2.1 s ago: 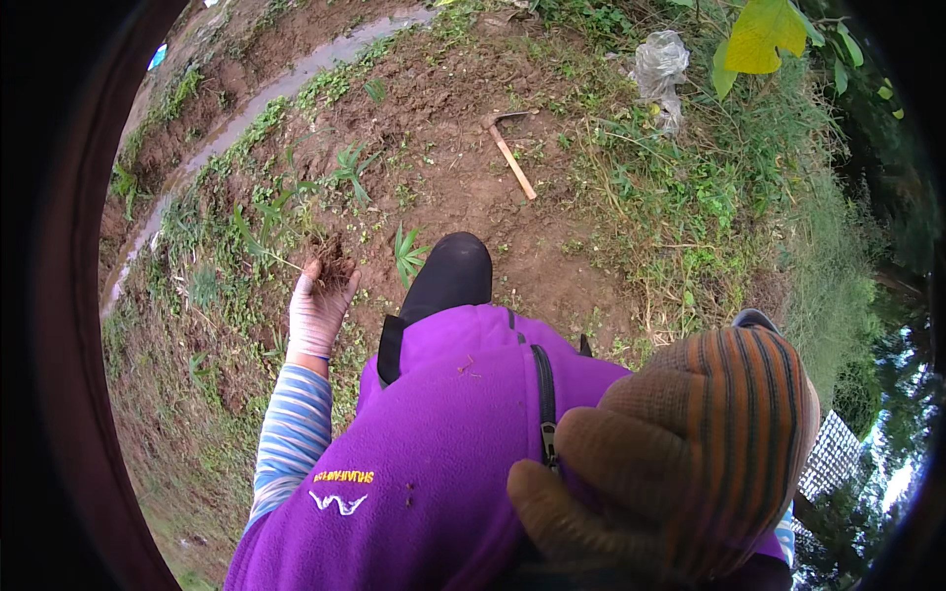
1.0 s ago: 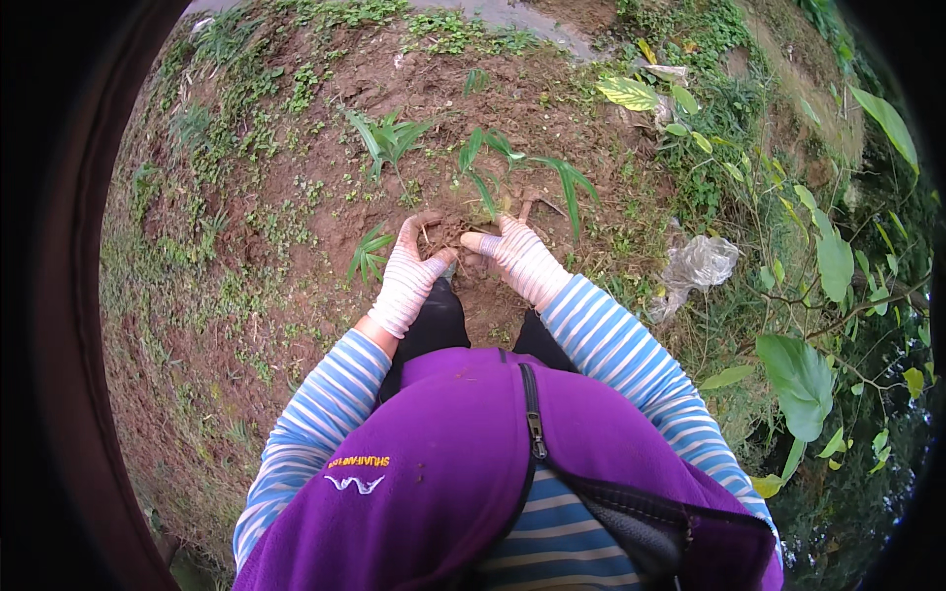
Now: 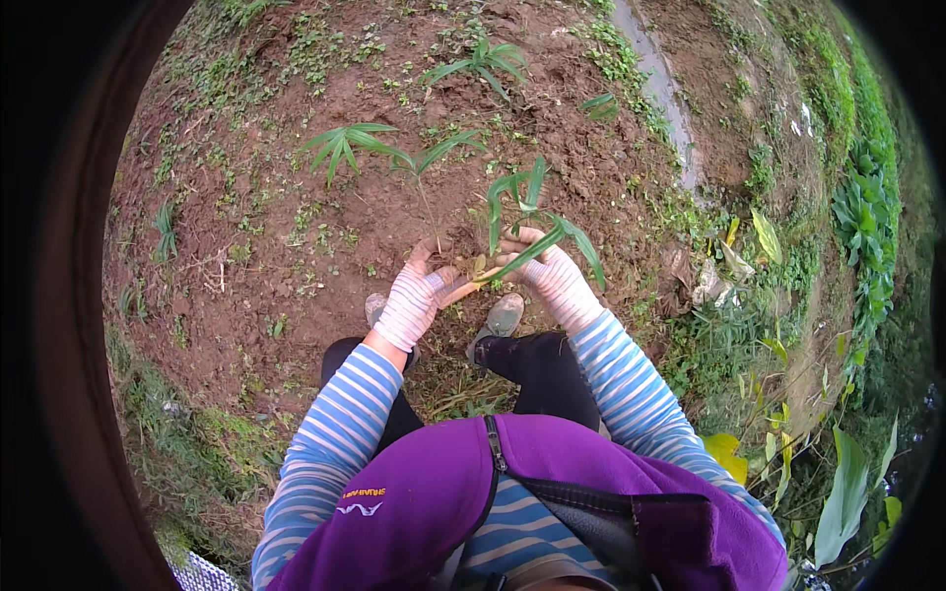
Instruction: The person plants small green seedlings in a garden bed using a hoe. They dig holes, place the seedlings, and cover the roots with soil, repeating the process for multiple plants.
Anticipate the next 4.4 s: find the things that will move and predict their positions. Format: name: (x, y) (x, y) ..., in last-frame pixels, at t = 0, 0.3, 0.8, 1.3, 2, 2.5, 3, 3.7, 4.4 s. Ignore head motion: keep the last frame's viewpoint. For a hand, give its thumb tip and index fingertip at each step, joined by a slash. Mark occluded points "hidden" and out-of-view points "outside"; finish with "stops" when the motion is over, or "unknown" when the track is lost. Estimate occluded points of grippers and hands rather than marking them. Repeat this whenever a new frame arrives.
small green seedling: (529, 214) (470, 221) (480, 205) (505, 200) (422, 173) (499, 200) (518, 187) (495, 189) (513, 181)
long-stemmed green seedling: (420, 174) (412, 171) (416, 185) (440, 182) (365, 196) (390, 178) (383, 215) (402, 178) (408, 170)
thin green seedling: hidden hidden (433, 249) (480, 260) (371, 239) (353, 197) (411, 268) (375, 244) (377, 203)
left hand: (451, 272)/(445, 241) (434, 244)/(440, 224) (450, 209)/(457, 187) (466, 206)/(460, 182) (425, 193)/(429, 181) (424, 199)/(438, 194) (443, 216)/(450, 192) (440, 210)/(445, 190) (439, 205)/(446, 188)
right hand: (511, 255)/(507, 234) (451, 243)/(450, 228) (468, 209)/(470, 195) (469, 197)/(474, 178) (486, 202)/(487, 172) (458, 207)/(462, 194) (462, 201)/(464, 195) (455, 217)/(453, 203) (454, 211)/(453, 187)

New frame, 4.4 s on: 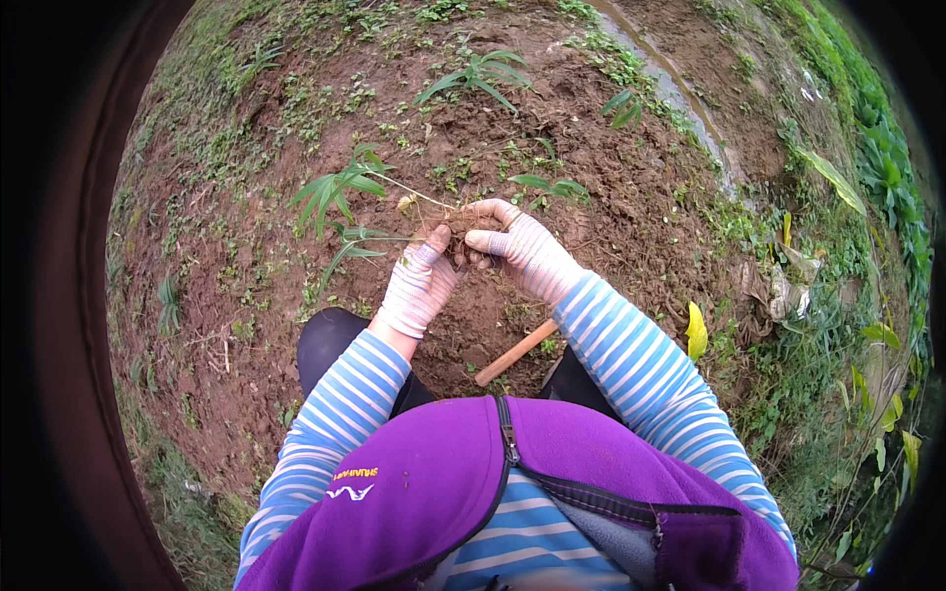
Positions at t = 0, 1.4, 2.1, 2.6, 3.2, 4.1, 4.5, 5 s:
small hoe with wooden handle: (534, 338) (534, 338) (534, 338) (534, 338) (555, 322) (699, 282) (726, 245) (742, 241)
small green seedling: (540, 188) (578, 180) (554, 187) (452, 214) (391, 197) (389, 187) (442, 183) (523, 162)
long-stemmed green seedling: (387, 179) (454, 133) (389, 183) stops
left hand: (446, 234)/(454, 213) (416, 229)/(402, 225) (435, 230)/(418, 233) (469, 261)/(469, 253) (393, 240)/(394, 235) (411, 236)/(410, 232) (480, 226)/(477, 220) (555, 209)/(552, 204)
right hand: (467, 238)/(464, 213) (514, 202)/(515, 198) (511, 212)/(505, 213) (476, 237)/(470, 239) (535, 349)/(528, 342) (699, 294)/(693, 285) (704, 264)/(701, 268) (731, 272)/(737, 269)

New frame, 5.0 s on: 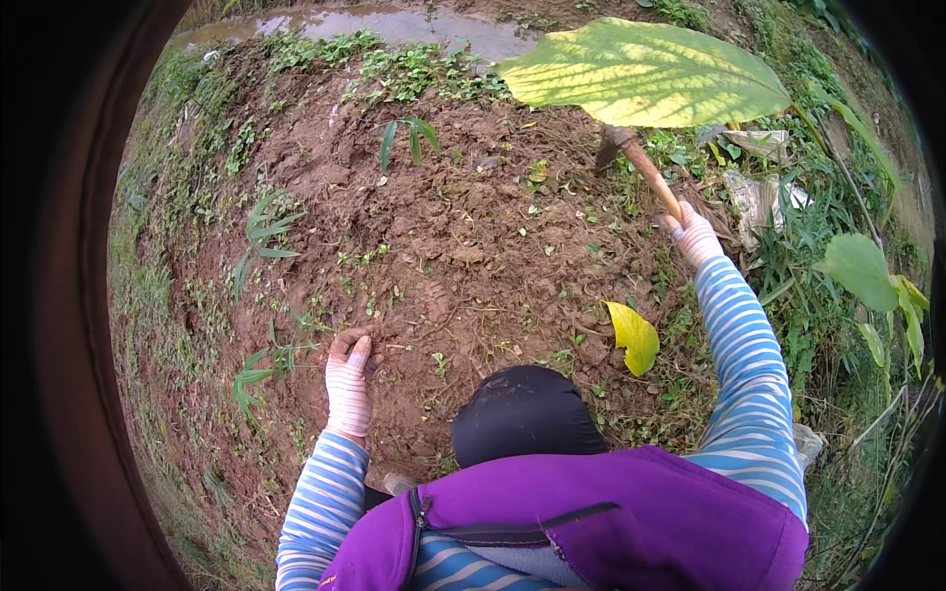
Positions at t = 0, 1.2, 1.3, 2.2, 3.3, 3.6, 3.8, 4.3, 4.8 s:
small hoe with wooden handle: (653, 180) (629, 204) (684, 227) (575, 163) (609, 244) (632, 208) (630, 133) (611, 225) (600, 211)
small green seedling: (307, 325) (337, 290) (334, 287) (337, 326) (325, 314) stops
left hand: (364, 340)/(363, 333) (402, 300)/(401, 292) (394, 298)/(393, 290) (392, 330)/(390, 324) (383, 323)/(380, 314) stops
right hand: (665, 220)/(672, 210) (644, 246)/(654, 242) (692, 277)/(702, 275) (592, 189)/(605, 187) (599, 272)/(612, 271) (623, 232)/(632, 237) (612, 131)/(618, 132) (604, 243)/(616, 243) (589, 224)/(603, 229)

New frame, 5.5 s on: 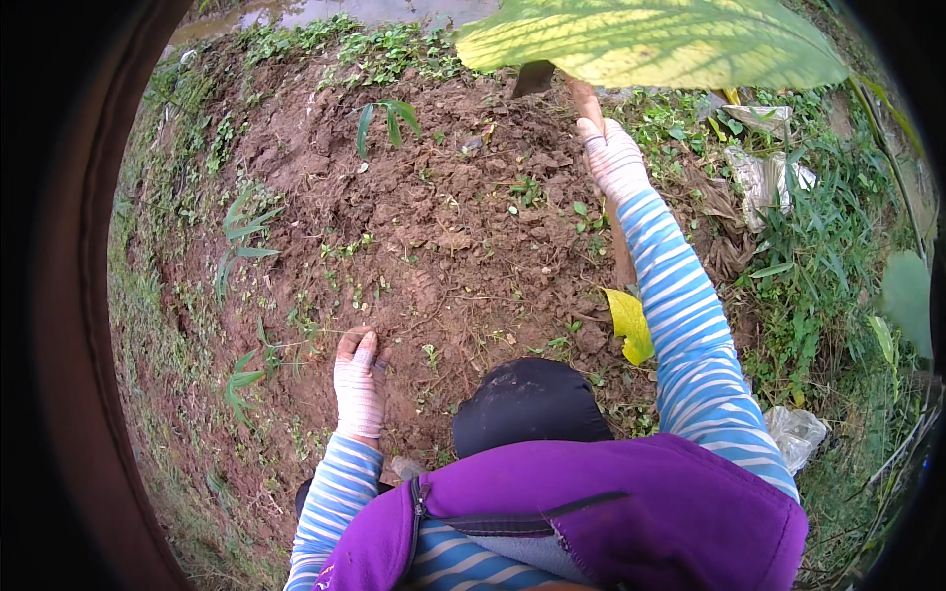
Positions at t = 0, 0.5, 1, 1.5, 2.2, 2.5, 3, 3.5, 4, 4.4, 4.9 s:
small hoe with wooden handle: (597, 140) (627, 210) (584, 212) (597, 250) (624, 303) (637, 331) (595, 212) (560, 175) (591, 171) (609, 188) (609, 260)
small green seedling: (309, 327) (329, 301) (375, 230) (511, 141) (520, 167) (524, 178) (531, 195) (547, 213) (524, 188) (513, 188) (513, 188)
left hand: (367, 338)/(363, 331) (394, 305)/(391, 297) (444, 245)/(440, 236) (533, 170)/(533, 165) (521, 199)/(527, 195) (512, 177)/(519, 176) (522, 215)/(527, 197) (531, 226)/(537, 204) (508, 196)/(505, 177) (421, 257)/(415, 235) (359, 345)/(351, 321)
right hand: (579, 123)/(589, 138) (616, 224)/(624, 228) (572, 216)/(581, 230) (584, 266)/(592, 271) (646, 259)/(655, 262) (619, 238)/(619, 253) (615, 251)/(601, 208) (602, 197)/(563, 173) (615, 206)/(598, 168) (629, 232)/(618, 188) (644, 290)/(614, 258)

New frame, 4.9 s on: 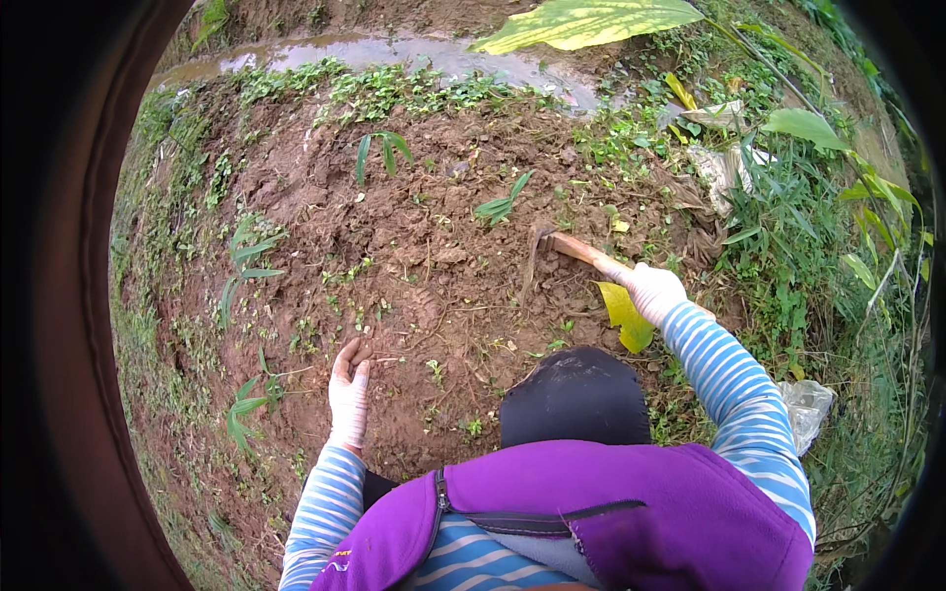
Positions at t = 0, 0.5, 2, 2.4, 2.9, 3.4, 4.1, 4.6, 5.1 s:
small hoe with wooden handle: (594, 259) (599, 180) (608, 256) (666, 322) (648, 360) (592, 306) (506, 314) (489, 317) (515, 385)
long-stemmed green seedling: (273, 377) (273, 377) (273, 377) (280, 359) (302, 355) (350, 378) (294, 414) (289, 415) (286, 403)
left hand: (365, 361)/(355, 341) (336, 404)/(327, 389) (312, 386)/(317, 384) (336, 352)/(334, 354) (369, 346)/(368, 339) (411, 374)/(412, 371) (361, 374)/(361, 365) (331, 366)/(329, 360) (334, 356)/(332, 347)
right hand: (630, 282)/(599, 256) (603, 243)/(616, 199) (614, 256)/(638, 274) (685, 356)/(684, 340) (669, 402)/(677, 385) (624, 390)/(640, 361) (542, 363)/(559, 354) (509, 360)/(528, 353) (499, 386)/(499, 404)

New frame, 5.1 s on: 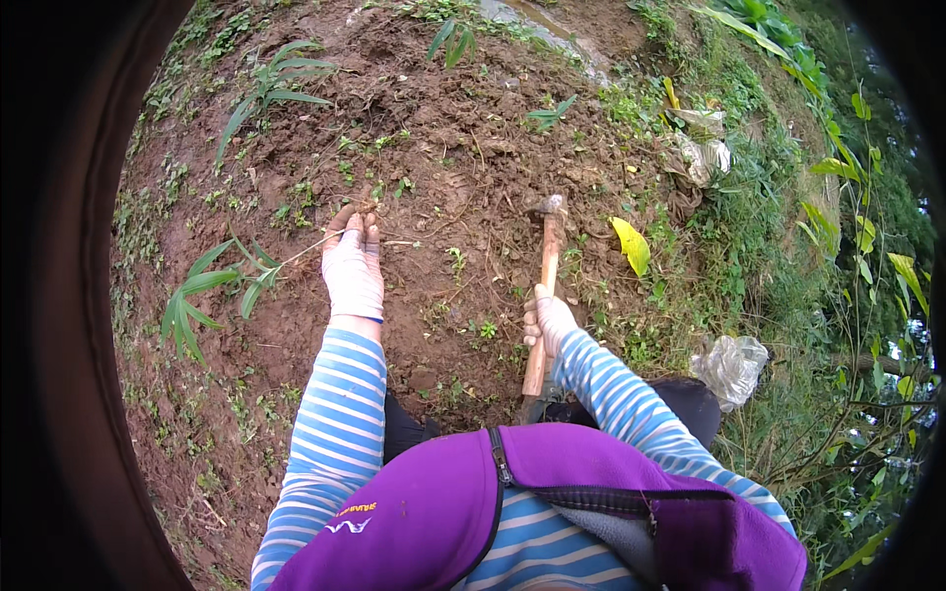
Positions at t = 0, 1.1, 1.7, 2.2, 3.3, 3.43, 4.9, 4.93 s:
small hoe with wooden handle: (548, 276) (729, 146) (564, 246) (562, 248) (542, 301) (554, 275) (719, 146) (717, 147)
long-stemmed green seedling: (281, 266) (275, 269) (257, 284) (265, 274) (269, 273) (270, 271) (252, 281) (253, 281)
left hand: (353, 219)/(349, 209) (353, 219)/(347, 208) (332, 230)/(327, 218) (342, 223)/(335, 214) (349, 217)/(344, 205) (347, 217)/(341, 206) (321, 223)/(311, 212) (323, 223)/(314, 212)
right hand: (532, 277)/(526, 299) (719, 165)/(697, 155) (556, 246)/(559, 267) (555, 243)/(550, 261) (521, 304)/(525, 314) (541, 275)/(546, 286) (693, 199)/(659, 189) (668, 200)/(638, 192)

